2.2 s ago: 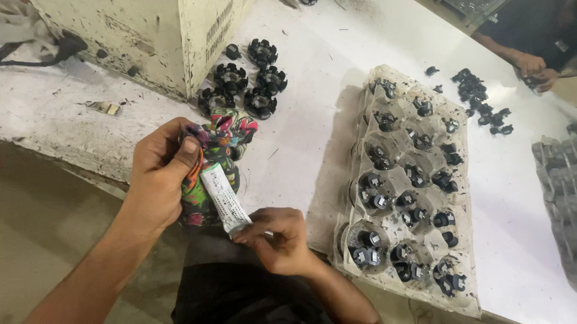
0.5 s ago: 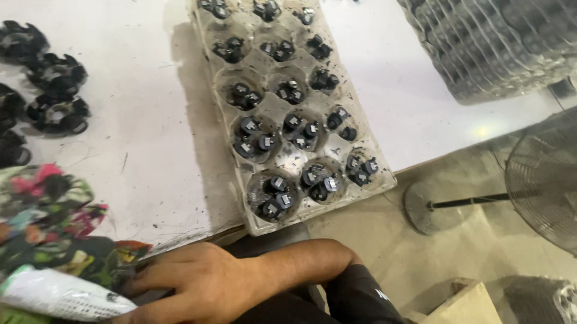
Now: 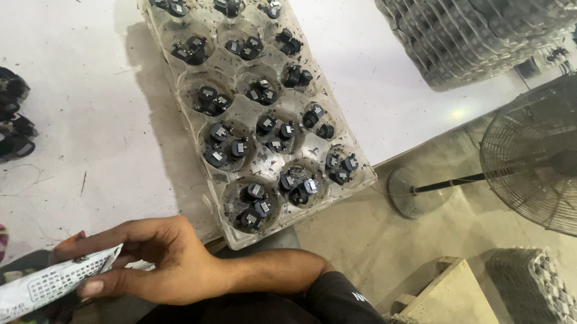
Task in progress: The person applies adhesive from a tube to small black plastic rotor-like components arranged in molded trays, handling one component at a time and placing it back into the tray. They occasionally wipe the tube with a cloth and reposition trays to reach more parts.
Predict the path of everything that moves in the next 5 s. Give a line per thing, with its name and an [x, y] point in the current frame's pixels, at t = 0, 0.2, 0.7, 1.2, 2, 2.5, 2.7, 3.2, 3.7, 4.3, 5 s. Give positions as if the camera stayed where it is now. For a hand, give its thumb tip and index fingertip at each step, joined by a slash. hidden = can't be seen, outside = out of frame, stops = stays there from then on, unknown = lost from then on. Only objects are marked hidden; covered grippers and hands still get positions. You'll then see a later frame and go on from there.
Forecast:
white and blue adhesive tube: [50, 284] [23, 291] outside outside [173, 238] [411, 162] [412, 159] [407, 154] [378, 151] [357, 153] [348, 146]
small black plastic rotor component: [325, 131] [325, 131] [325, 131] [325, 131] [325, 131] [325, 131] [325, 129] [323, 120] [320, 108] [302, 114] [300, 111]
right hand: [102, 290]/[91, 261] [86, 284]/[60, 282] [55, 272]/[18, 270] [35, 278]/[18, 261] [208, 231]/[190, 220] [424, 177]/[419, 161] [426, 173]/[421, 160] [417, 168]/[417, 156] [383, 169]/[404, 158] [361, 170]/[383, 164] [351, 157]/[371, 155]

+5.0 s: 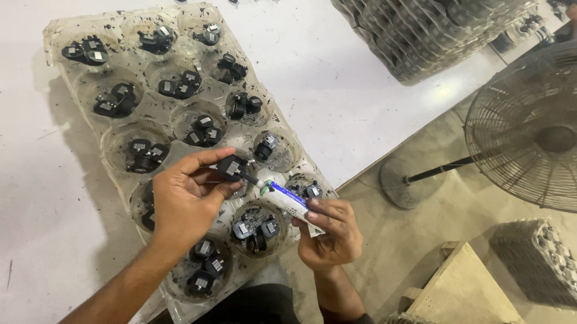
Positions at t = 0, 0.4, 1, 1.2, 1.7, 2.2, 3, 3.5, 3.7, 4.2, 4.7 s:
white and blue adhesive tube: [288, 202] [286, 199] [282, 199] [286, 194] [284, 194] [286, 195] [377, 182] [370, 179] [365, 181] [308, 197] [288, 218]
small black plastic rotor component: [232, 167] [233, 164] [230, 162] [232, 166] [240, 176] [239, 179] [283, 157] [281, 161] stops
small black plastic rotor component: hidden hidden hidden hidden hidden hidden hidden hidden hidden [234, 173] [225, 182]
left hand: [232, 183]/[232, 152] [232, 181]/[231, 149] [230, 179]/[227, 148] [233, 182]/[230, 152] [232, 181]/[241, 164] [225, 178]/[242, 167] [281, 161]/[282, 150] [265, 142]/[266, 135] [270, 153]/[267, 128] [239, 189]/[237, 157] [225, 196]/[228, 163]
right hand: [296, 212]/[313, 214] [294, 210]/[309, 213] [290, 211]/[304, 215] [293, 206]/[309, 211] [291, 203]/[307, 210] [294, 206]/[309, 210] [388, 201]/[405, 200] [381, 197]/[390, 189] [374, 197]/[384, 190] [315, 215]/[337, 209] [293, 230]/[313, 233]

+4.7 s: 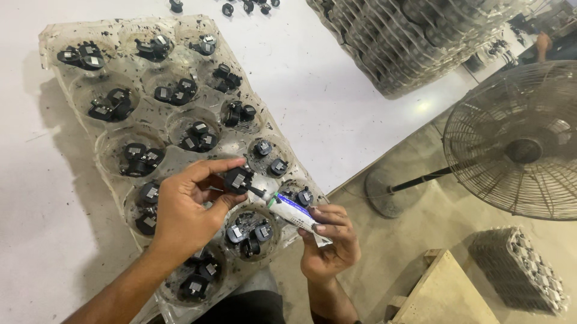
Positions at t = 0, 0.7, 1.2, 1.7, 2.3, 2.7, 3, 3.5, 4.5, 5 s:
white and blue adhesive tube: [296, 214] [290, 214] [288, 212] [289, 211] [289, 210] [336, 209] [354, 202] [373, 199] [334, 206] [300, 219]
small black plastic rotor component: [238, 180] [237, 181] [237, 181] [247, 190] [243, 191] [246, 161] [263, 160] [260, 171] stops
small black plastic rotor component: [261, 148] [261, 148] [261, 148] [261, 148] [261, 148] [261, 148] [261, 148] [261, 148] [256, 166] [249, 183]
left hand: [237, 193]/[242, 162] [236, 194]/[238, 162] [238, 195]/[238, 164] [240, 198]/[249, 179] [232, 190]/[249, 178] [250, 170]/[249, 146] [271, 168]/[258, 156] [280, 158]/[251, 150] [268, 180]/[267, 148] [251, 196]/[254, 166]
right hand: [299, 225]/[319, 227] [294, 223]/[312, 229] [294, 222]/[311, 227] [295, 226]/[315, 230] [293, 220]/[313, 229] [341, 223]/[363, 226] [361, 219]/[382, 223] [380, 216]/[398, 221] [340, 222]/[359, 219] [303, 232]/[325, 238]

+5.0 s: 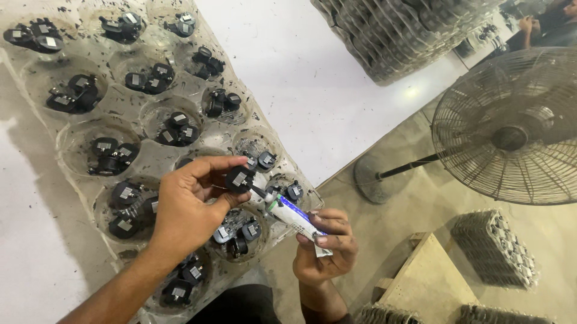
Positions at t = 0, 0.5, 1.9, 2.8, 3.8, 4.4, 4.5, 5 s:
white and blue adhesive tube: [296, 219] [287, 218] [291, 216] [341, 215] [335, 211] [298, 214] [288, 217] [226, 260]
small black plastic rotor component: [239, 179] [235, 179] [246, 191] [237, 146] [248, 141] stops
small black plastic rotor component: [104, 147] [104, 147] [104, 147] [104, 147] [104, 147] [69, 130] [55, 141] [128, 242]
left hand: [242, 194]/[244, 162] [234, 195]/[240, 163] [240, 198]/[251, 181] [244, 161]/[242, 135] [127, 125]/[135, 108] [79, 155]/[73, 126] [76, 160]/[65, 130] [136, 256]/[115, 224]
right hand: [298, 232]/[322, 238] [289, 229]/[313, 239] [294, 228]/[317, 239] [345, 228]/[367, 232] [345, 222]/[364, 222] [308, 230]/[329, 227] [295, 233]/[316, 228] [235, 274]/[262, 270]

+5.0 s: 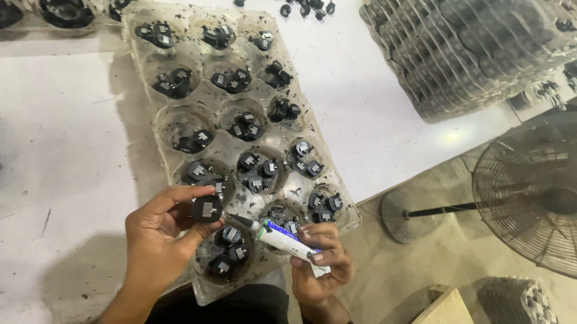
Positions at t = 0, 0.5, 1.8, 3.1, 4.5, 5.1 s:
white and blue adhesive tube: [287, 242] [275, 248] [287, 237] [326, 236] [343, 125] [375, 118]
clear molded tray of black components: [242, 135] [242, 135] [242, 135] [242, 135] [233, 115] [300, 106]
small black plastic rotor component: [206, 209] [212, 214] [232, 209] [169, 118] hidden hidden
left hand: [217, 220]/[209, 188] [217, 229]/[213, 195] [225, 220]/[233, 199] [174, 131]/[170, 108] [136, 58]/[133, 64] [245, 72]/[231, 70]
right hand: [292, 257]/[318, 258] [283, 256]/[301, 267] [293, 247]/[316, 258] [330, 249]/[353, 257] [358, 125]/[358, 125] [381, 114]/[371, 118]

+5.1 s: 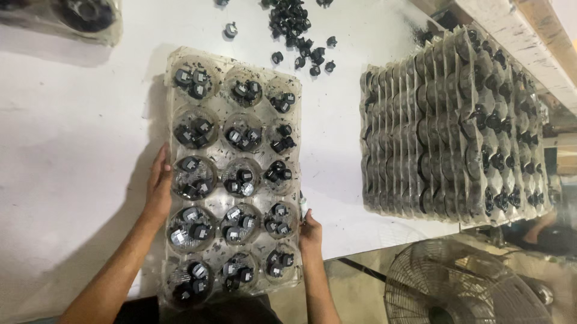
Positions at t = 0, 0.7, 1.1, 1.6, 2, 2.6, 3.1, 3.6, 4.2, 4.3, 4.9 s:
white and blue adhesive tube: [304, 209] [341, 189] [356, 202] [366, 231] [408, 274] [416, 278] [414, 279] [425, 276] [414, 274] [415, 274] [413, 246]
clear molded tray of black components: [236, 178] [274, 168] [287, 175] stops
small black plastic rotor component: hidden hidden hidden [272, 208] [357, 243] [373, 242] [364, 240] [371, 249] [369, 251] [370, 251] [266, 194]
left hand: [166, 165]/[164, 146] [265, 177]/[254, 163] [263, 197]/[255, 182] [278, 215]/[274, 198] [359, 248]/[358, 227] [373, 252]/[376, 229] [366, 252]/[367, 226] [373, 260]/[371, 235] [369, 258]/[370, 239] [369, 258]/[370, 239] [274, 199]/[264, 188]
right hand: [310, 208]/[302, 206] [349, 193]/[347, 193] [366, 211]/[366, 208] [375, 244]/[382, 239] [409, 281]/[432, 293] [415, 280]/[440, 298] [415, 281]/[436, 298] [424, 278]/[448, 296] [414, 275]/[438, 293] [414, 275]/[438, 293] [417, 253]/[432, 258]

